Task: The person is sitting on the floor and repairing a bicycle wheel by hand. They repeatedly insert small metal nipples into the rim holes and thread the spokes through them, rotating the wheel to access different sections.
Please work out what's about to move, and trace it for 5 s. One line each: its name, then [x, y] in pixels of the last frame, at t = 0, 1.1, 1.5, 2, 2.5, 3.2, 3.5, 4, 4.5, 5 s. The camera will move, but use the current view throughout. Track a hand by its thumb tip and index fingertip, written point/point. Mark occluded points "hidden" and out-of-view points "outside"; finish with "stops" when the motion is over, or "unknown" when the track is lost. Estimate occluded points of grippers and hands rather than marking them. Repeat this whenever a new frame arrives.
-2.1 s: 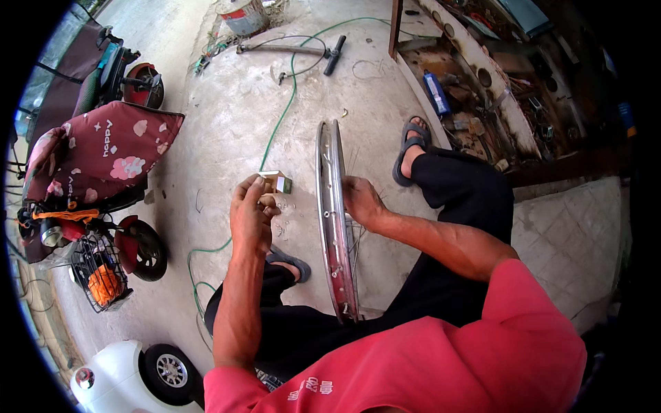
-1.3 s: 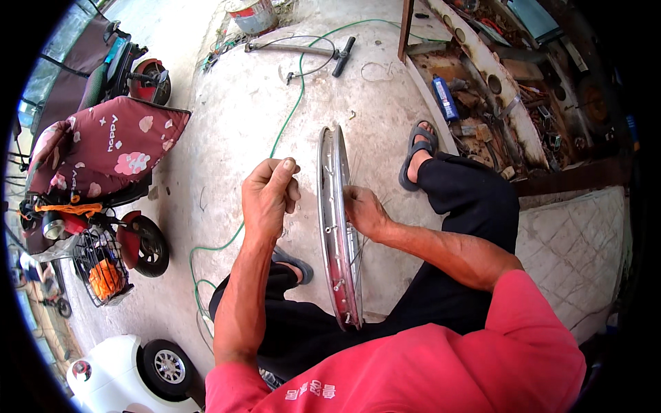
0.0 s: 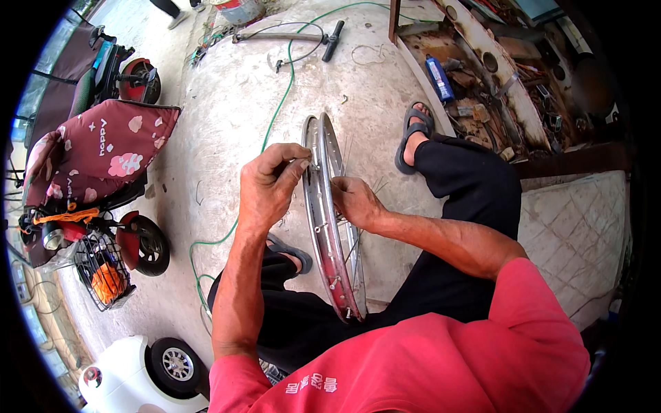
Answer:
left hand: [303, 163]/[304, 157] [310, 163]/[311, 156] [306, 166]/[306, 150] [308, 167]/[309, 154] [306, 168]/[309, 156] [309, 170]/[312, 157] [307, 171]/[310, 155] [301, 163]/[315, 173] [302, 165]/[313, 175] [306, 164]/[319, 170]
right hand: [320, 182]/[334, 204] [320, 183]/[336, 207] [320, 183]/[335, 206] [319, 183]/[334, 207] [321, 182]/[335, 206] [321, 183]/[333, 207] [320, 186]/[333, 207] [312, 193]/[318, 216] [314, 194]/[310, 203] [342, 194]/[355, 199]

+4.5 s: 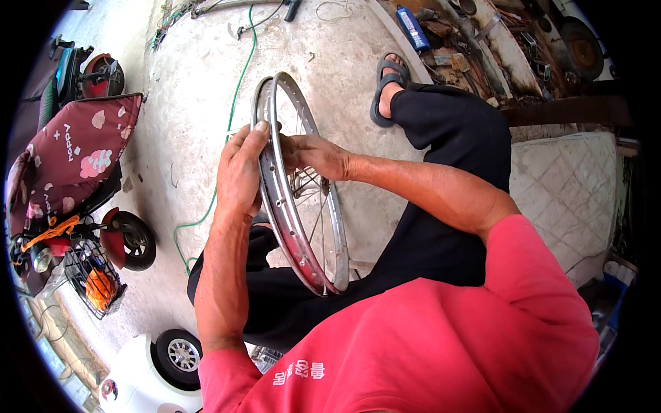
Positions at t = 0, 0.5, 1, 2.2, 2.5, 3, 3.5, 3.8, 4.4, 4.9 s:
silver spoked bicycle wheel: [301, 184] [303, 184] [302, 184] [300, 186] [301, 184] [302, 184] [303, 185] [306, 186] [323, 183] [319, 128]
right hand: [281, 155]/[279, 166] [316, 153]/[331, 158] [329, 165]/[334, 170] [331, 169]/[335, 171] [329, 167]/[331, 171] [331, 155]/[333, 160] [316, 168]/[321, 174] [317, 171]/[331, 173] [324, 149]/[322, 159] [335, 106]/[323, 99]

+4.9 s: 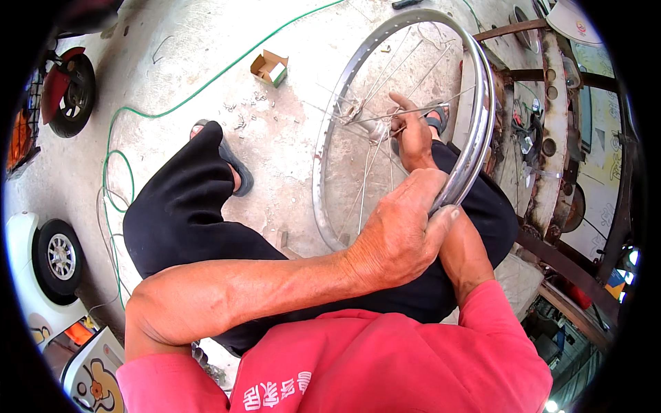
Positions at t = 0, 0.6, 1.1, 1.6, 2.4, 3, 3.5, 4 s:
silver spoked bicycle wheel: [398, 129] [403, 130] [396, 125] [402, 121] [394, 128] [387, 129] [386, 133] [383, 137]
left hand: [447, 210]/[448, 185] [446, 218]/[448, 190] [446, 214]/[441, 194] [436, 209]/[431, 193] [414, 197]/[409, 177] [410, 191]/[404, 174] [403, 141]/[400, 160] [404, 159]/[396, 168]
right hand: [400, 114]/[391, 98] [404, 114]/[390, 97] [425, 101]/[410, 82] [438, 83]/[428, 76] [407, 82]/[407, 85] [403, 81]/[387, 90] [406, 79]/[392, 101] [404, 91]/[384, 107]

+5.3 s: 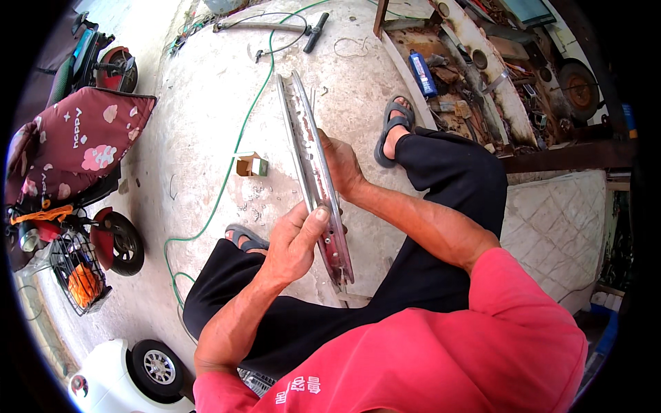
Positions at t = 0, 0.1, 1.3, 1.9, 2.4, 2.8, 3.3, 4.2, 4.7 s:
silver spoked bicycle wheel: [316, 180] [316, 180] [313, 181] [311, 182] [318, 183] [333, 177] [332, 161] [333, 153] [329, 175]
left hand: [320, 207]/[334, 214] [320, 208]/[334, 215] [319, 211]/[333, 220] [319, 213]/[333, 219] [304, 205]/[315, 202] [234, 206]/[234, 206] [279, 205]/[278, 206] [294, 198]/[293, 196] [252, 169]/[252, 169]
right hand: [318, 130]/[319, 162] [318, 132]/[319, 164] [311, 141]/[314, 170] [312, 140]/[317, 168] [314, 135]/[302, 157] [337, 141]/[330, 151] [351, 129]/[350, 158] [348, 123]/[348, 156] [333, 133]/[324, 156]

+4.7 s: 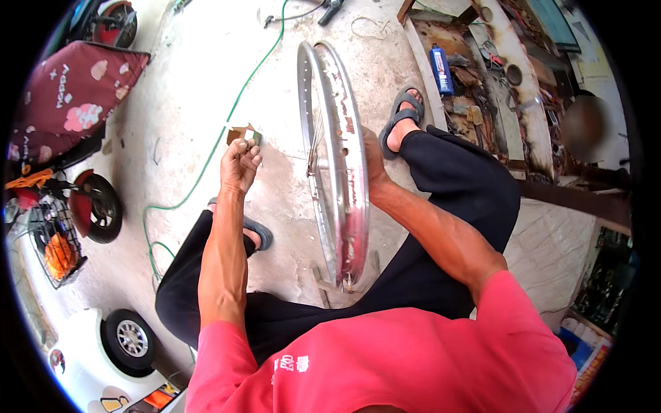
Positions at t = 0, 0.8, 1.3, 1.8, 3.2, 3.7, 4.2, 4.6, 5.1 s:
silver spoked bicycle wheel: [334, 165] [323, 178] [322, 171] [328, 172] [325, 175] stops
small metal spoke nipple: hidden [273, 133] [296, 159] [320, 173] [324, 178] [324, 181] [322, 181] [323, 182] [308, 177]
left hand: [245, 143]/[245, 142] [269, 134]/[274, 117] [290, 157]/[293, 152] [319, 176]/[317, 164] [322, 190]/[313, 180] [322, 190]/[324, 158] [316, 191]/[325, 156] [324, 195]/[331, 172] [272, 155]/[280, 125]
right hand: [347, 119]/[331, 142] [346, 115]/[339, 148] [332, 121]/[318, 151] [343, 118]/[334, 155] [337, 121]/[329, 152] stops

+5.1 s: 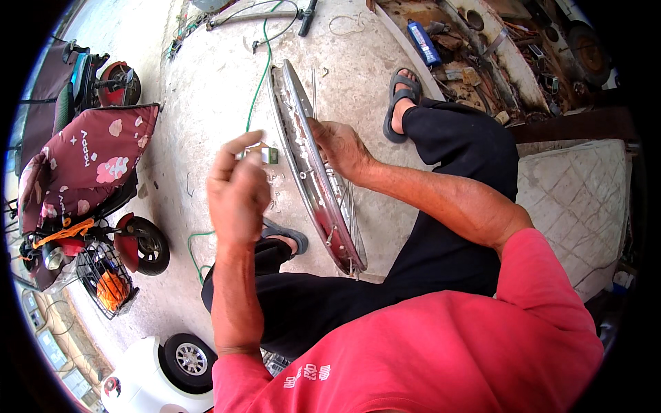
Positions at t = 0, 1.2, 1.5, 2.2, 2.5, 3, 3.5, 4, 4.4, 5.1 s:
small metal spoke nipple: hidden hidden [265, 119] [277, 125] [279, 125] [285, 128] [284, 129] [289, 122] stops
left hand: [258, 163]/[261, 139] [239, 124]/[240, 110] [259, 122]/[256, 117] [268, 128]/[269, 121] [273, 129]/[273, 122] [280, 128]/[279, 125] [280, 128]/[280, 122] [286, 130]/[284, 123] [287, 132]/[285, 123] [295, 128]/[287, 119]
right hand: [309, 123]/[320, 152] [294, 136]/[310, 159] [294, 136]/[312, 165] [301, 140]/[315, 166] [302, 141]/[319, 167] [306, 142]/[322, 164] [307, 140]/[317, 160] [323, 136]/[326, 154] stops

